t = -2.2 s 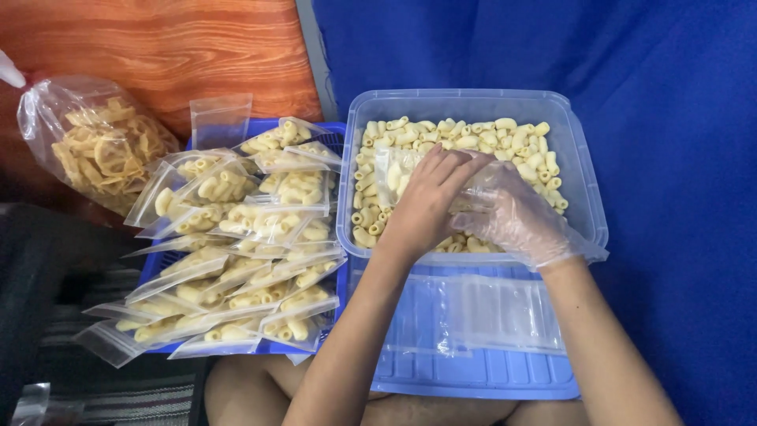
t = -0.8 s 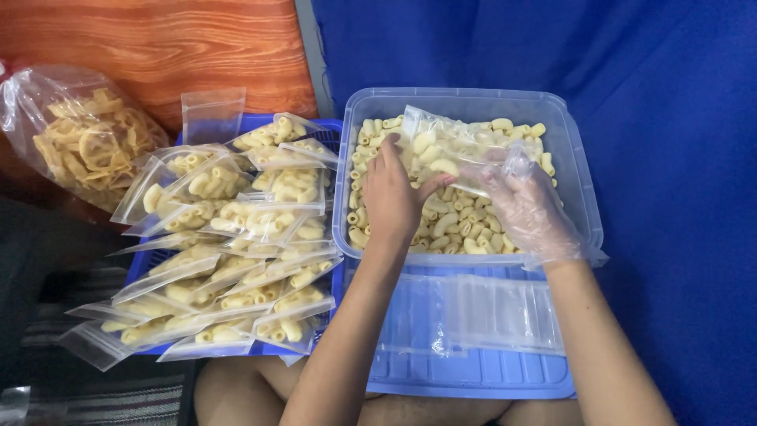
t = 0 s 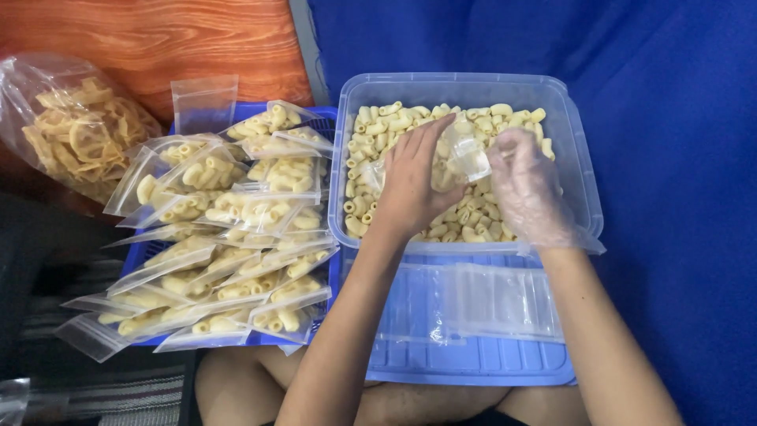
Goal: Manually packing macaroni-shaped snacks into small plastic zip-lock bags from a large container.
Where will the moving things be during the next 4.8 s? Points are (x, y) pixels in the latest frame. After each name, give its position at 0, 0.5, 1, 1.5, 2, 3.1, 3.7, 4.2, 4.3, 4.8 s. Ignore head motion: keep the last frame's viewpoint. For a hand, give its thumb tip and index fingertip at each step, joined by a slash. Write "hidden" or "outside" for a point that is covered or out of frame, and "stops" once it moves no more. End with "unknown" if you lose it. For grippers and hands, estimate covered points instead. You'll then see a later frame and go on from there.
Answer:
small clear zip-lock bag of macaroni snacks: (440, 166) (437, 163) (449, 167) (454, 167) (451, 168) (441, 164) (442, 166) (444, 163) (440, 159) (404, 142)
pale yellow macaroni snack piece: hidden (467, 184) (493, 151) hidden hidden hidden hidden hidden hidden hidden
left hand: (464, 191)/(454, 114) (460, 186)/(450, 119) (463, 199)/(467, 129) (470, 201)/(473, 129) (464, 210)/(482, 140) (466, 190)/(461, 119) (471, 188)/(455, 115) (476, 186)/(456, 111) (469, 181)/(445, 107) (439, 141)/(367, 101)
right hand: (488, 151)/(499, 141) (457, 202)/(465, 195) (488, 159)/(505, 137) (506, 158)/(482, 162) (459, 195)/(462, 191) (456, 219)/(465, 198) (456, 214)/(475, 221) (458, 188)/(468, 198) (462, 197)/(469, 186) (432, 140)/(423, 116)

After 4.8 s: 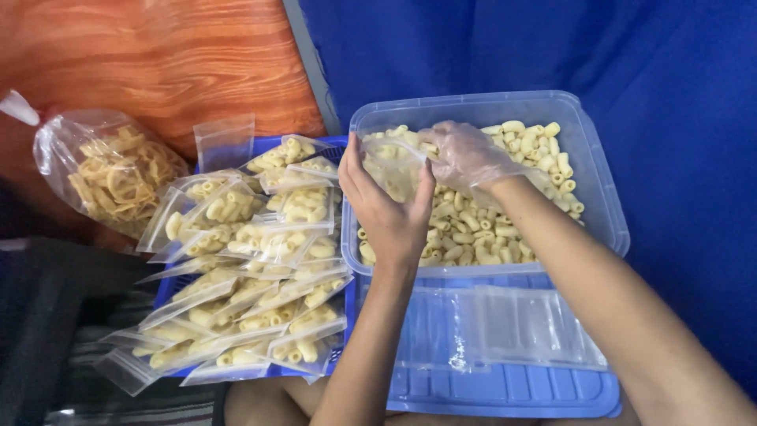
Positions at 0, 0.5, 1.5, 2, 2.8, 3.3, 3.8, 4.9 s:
small clear zip-lock bag of macaroni snacks: (394, 168) (386, 168) (393, 170) (434, 175) (443, 183) stops
small bunch of macaroni snacks: hidden hidden (450, 182) (481, 174) (480, 166) (468, 170) hidden hidden
left hand: (428, 164)/(354, 133) (418, 161)/(340, 139) (427, 163)/(353, 133) (460, 194)/(435, 131) (466, 209)/(449, 139) (466, 211)/(452, 142) (469, 210)/(454, 140) (473, 207)/(436, 137)
right hand: (430, 160)/(420, 137) (423, 177)/(428, 162) (422, 208)/(428, 170) (468, 192)/(464, 165) (492, 160)/(488, 145) (473, 177)/(474, 169) (475, 186)/(481, 170) (488, 169)/(474, 155)

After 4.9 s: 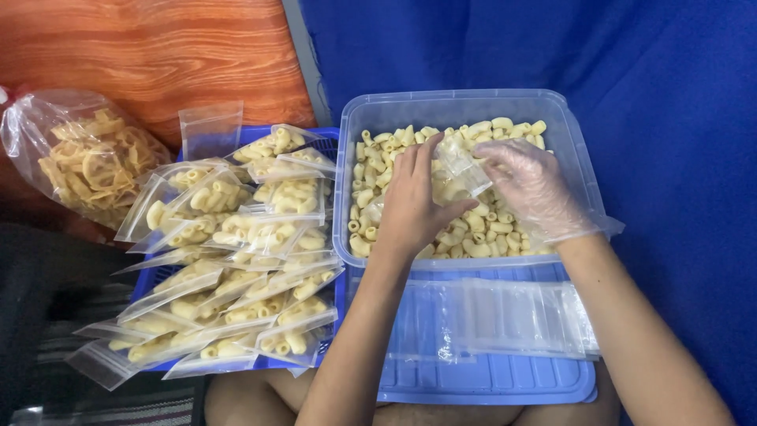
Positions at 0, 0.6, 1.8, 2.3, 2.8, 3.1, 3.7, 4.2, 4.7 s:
small clear zip-lock bag of macaroni snacks: (444, 180) (434, 177) (456, 184) (459, 183) (456, 194) (461, 188) (454, 195) stops
left hand: (473, 205)/(440, 132) (458, 172)/(410, 137) (462, 171)/(445, 152) (468, 228)/(452, 141) (466, 190)/(450, 170) (457, 172)/(453, 165) (443, 170)/(452, 173) stops
right hand: (488, 168)/(476, 152) (478, 200)/(464, 184) (499, 146)/(501, 138) (481, 178)/(483, 173) (473, 188)/(477, 173) (499, 163)/(489, 161) (480, 198)/(465, 176) (471, 197)/(470, 168) (469, 193)/(466, 156)

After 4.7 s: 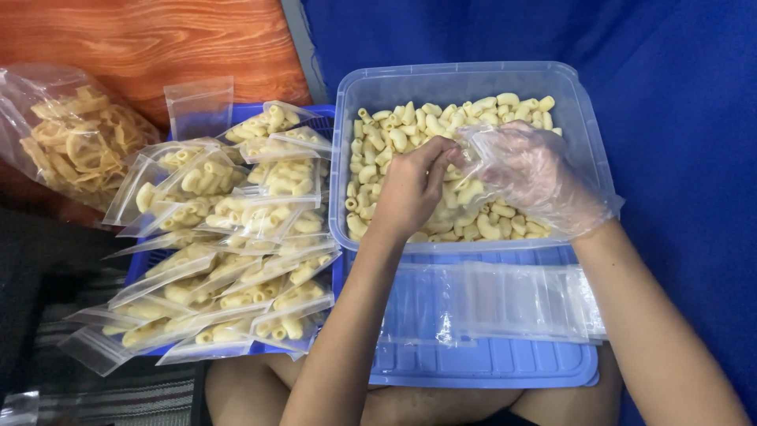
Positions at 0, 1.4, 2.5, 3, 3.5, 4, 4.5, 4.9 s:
small clear zip-lock bag of macaroni snacks: (459, 180) (455, 177) (446, 154) (444, 151) (442, 149) (442, 154) (444, 158) (444, 165)
small bunch of macaroni snacks: hidden hidden hidden hidden hidden (490, 135) (489, 142) (496, 156)
left hand: (450, 155)/(459, 159) (442, 148)/(448, 154) (469, 185)/(454, 103) (469, 183)/(446, 103) (466, 180)/(440, 101) (463, 188)/(444, 109) (462, 192)/(447, 112) (462, 198)/(451, 119)
right hand: (474, 177)/(471, 137) (485, 170)/(486, 162) (498, 142)/(500, 126) (464, 203)/(471, 187) (480, 158)/(482, 150) (494, 132)/(499, 122) (494, 148)/(490, 136) (499, 163)/(488, 132)

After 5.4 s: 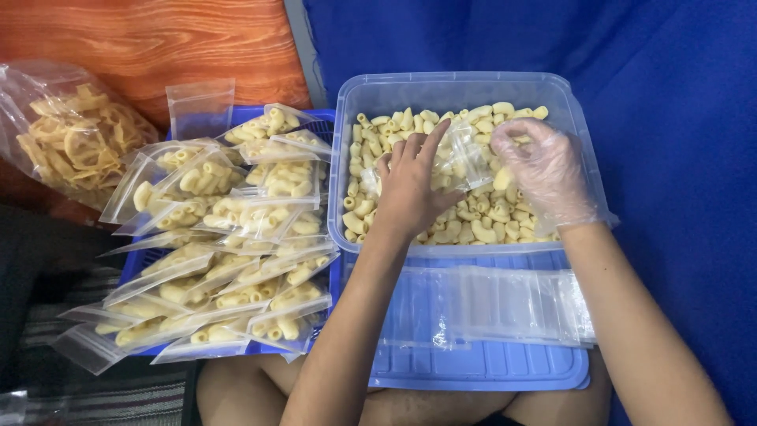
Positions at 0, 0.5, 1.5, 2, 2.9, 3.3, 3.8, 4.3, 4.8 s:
small bunch of macaroni snacks: (502, 172) (496, 136) (483, 147) (477, 145) hidden hidden hidden hidden hidden
left hand: (458, 199)/(445, 122) (459, 201)/(445, 125) (461, 203)/(452, 126) (462, 199)/(448, 122) (459, 202)/(461, 121) (471, 196)/(446, 124) (471, 187)/(452, 148) (460, 167)/(448, 148) (462, 174)/(459, 162)
right hand: (499, 142)/(497, 134) (497, 137)/(498, 122) (479, 157)/(496, 143) (481, 155)/(496, 146) (462, 194)/(463, 163) (469, 176)/(475, 156) (467, 181)/(470, 165) (476, 168)/(484, 114) (469, 177)/(469, 172)

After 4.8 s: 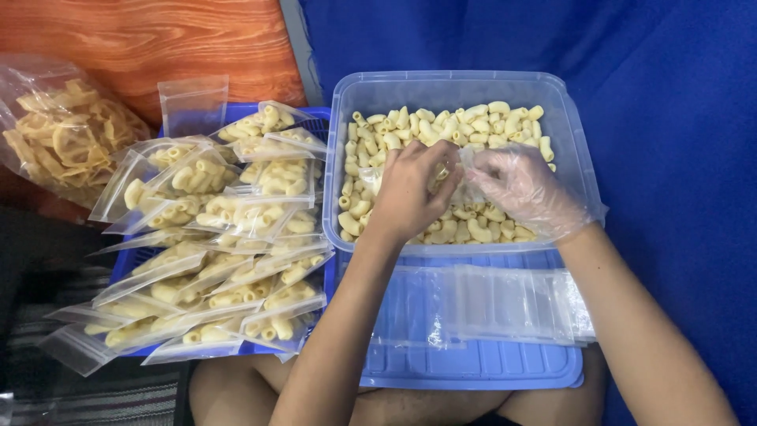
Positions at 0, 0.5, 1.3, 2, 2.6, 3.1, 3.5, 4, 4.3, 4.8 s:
small clear zip-lock bag of macaroni snacks: (435, 175) (446, 190) (460, 147) (454, 137) (464, 144) (451, 168) (444, 167) (436, 171) stops
left hand: (458, 174)/(455, 162) (458, 168)/(457, 167) (460, 170)/(413, 110) (438, 160)/(395, 137) (446, 170)/(408, 135) (466, 204)/(442, 134) (471, 182)/(442, 154) (459, 162)/(452, 150) (458, 162)/(452, 158) (448, 151)/(448, 159)
right hand: (465, 176)/(466, 172) (468, 174)/(468, 179) (505, 130)/(500, 149) (510, 122)/(501, 130) (520, 123)/(510, 134) (486, 154)/(481, 151) (481, 159)/(477, 167) (467, 172)/(463, 176) (466, 184)/(463, 183) (464, 181)/(467, 185)

